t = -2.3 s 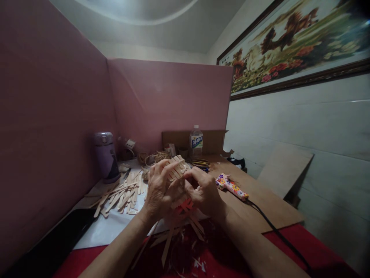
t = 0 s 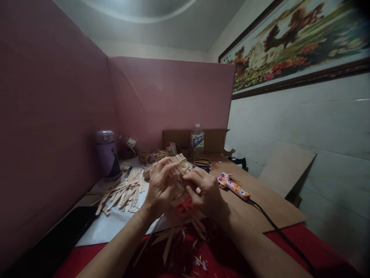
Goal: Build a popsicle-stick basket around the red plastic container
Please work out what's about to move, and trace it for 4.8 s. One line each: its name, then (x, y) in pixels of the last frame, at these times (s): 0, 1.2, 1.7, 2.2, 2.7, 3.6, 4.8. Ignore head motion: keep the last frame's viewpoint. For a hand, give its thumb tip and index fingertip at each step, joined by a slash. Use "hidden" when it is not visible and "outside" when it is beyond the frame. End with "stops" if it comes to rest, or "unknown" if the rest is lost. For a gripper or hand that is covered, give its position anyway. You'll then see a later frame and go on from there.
left hand: (176, 175)/(180, 166) (176, 178)/(180, 167) (179, 182)/(182, 169) (180, 180)/(182, 169) (180, 179)/(183, 171) (180, 180)/(184, 178) (181, 180)/(184, 178)

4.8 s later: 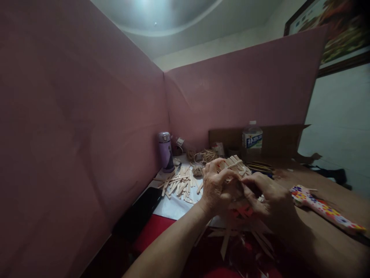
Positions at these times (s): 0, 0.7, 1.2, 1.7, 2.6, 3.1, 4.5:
left hand: (237, 180)/(240, 179) (237, 179)/(240, 178) (232, 177)/(237, 175) (235, 178)/(235, 175) (232, 176)/(235, 175) (234, 177)/(233, 174) (233, 177)/(231, 172)

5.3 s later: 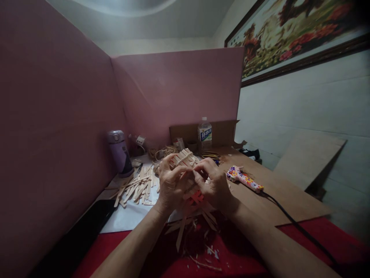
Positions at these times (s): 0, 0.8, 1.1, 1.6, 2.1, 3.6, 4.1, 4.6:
left hand: (187, 171)/(192, 171) (187, 171)/(191, 172) (187, 172)/(191, 171) (187, 171)/(191, 170) (183, 171)/(188, 169) (192, 178)/(194, 171) stops

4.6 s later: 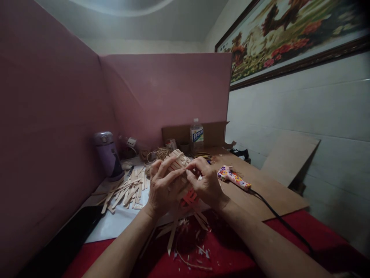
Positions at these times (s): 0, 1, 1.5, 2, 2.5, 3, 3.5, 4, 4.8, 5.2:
popsicle-stick basket around red plastic container: (177, 178) (177, 178) (177, 178) (178, 178) (178, 178) (173, 175) stops
left hand: (184, 178)/(185, 171) (184, 179)/(186, 169) (181, 177)/(184, 168) (180, 176)/(183, 167) (175, 178)/(181, 165) (166, 171)/(173, 164) (162, 169)/(169, 163) (166, 168)/(169, 163) (169, 173)/(174, 164) (173, 174)/(174, 161)
right hand: (189, 170)/(187, 173) (189, 171)/(188, 173) (193, 168)/(190, 167) (193, 169)/(187, 169) (191, 164)/(189, 162) (182, 165)/(182, 160) (175, 163)/(179, 159) (175, 163)/(178, 159) (182, 162)/(180, 160) (180, 167)/(178, 168)

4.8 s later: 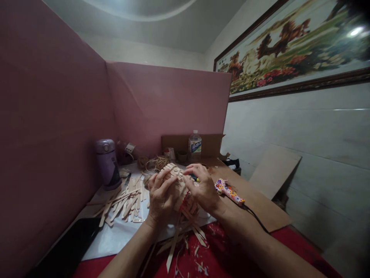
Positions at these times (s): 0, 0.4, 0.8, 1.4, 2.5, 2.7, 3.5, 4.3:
right hand: (186, 177)/(184, 176) (183, 181)/(181, 183) (185, 184)/(184, 186) (188, 180)/(183, 183) (185, 181)/(188, 187) (182, 188)/(184, 191) (184, 186)/(180, 185) (184, 181)/(181, 173)

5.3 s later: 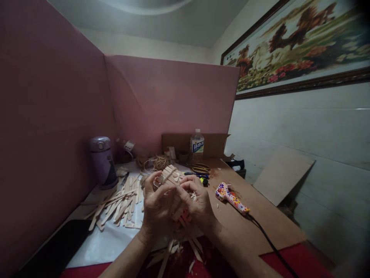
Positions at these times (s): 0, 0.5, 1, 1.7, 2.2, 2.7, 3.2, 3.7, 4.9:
right hand: (179, 187)/(178, 193) (183, 190)/(174, 189) (178, 187)/(173, 183) (184, 185)/(184, 191) (184, 181)/(182, 190) (187, 190)/(178, 186) (188, 189)/(179, 187) (187, 194)/(176, 188) (183, 186)/(182, 193)

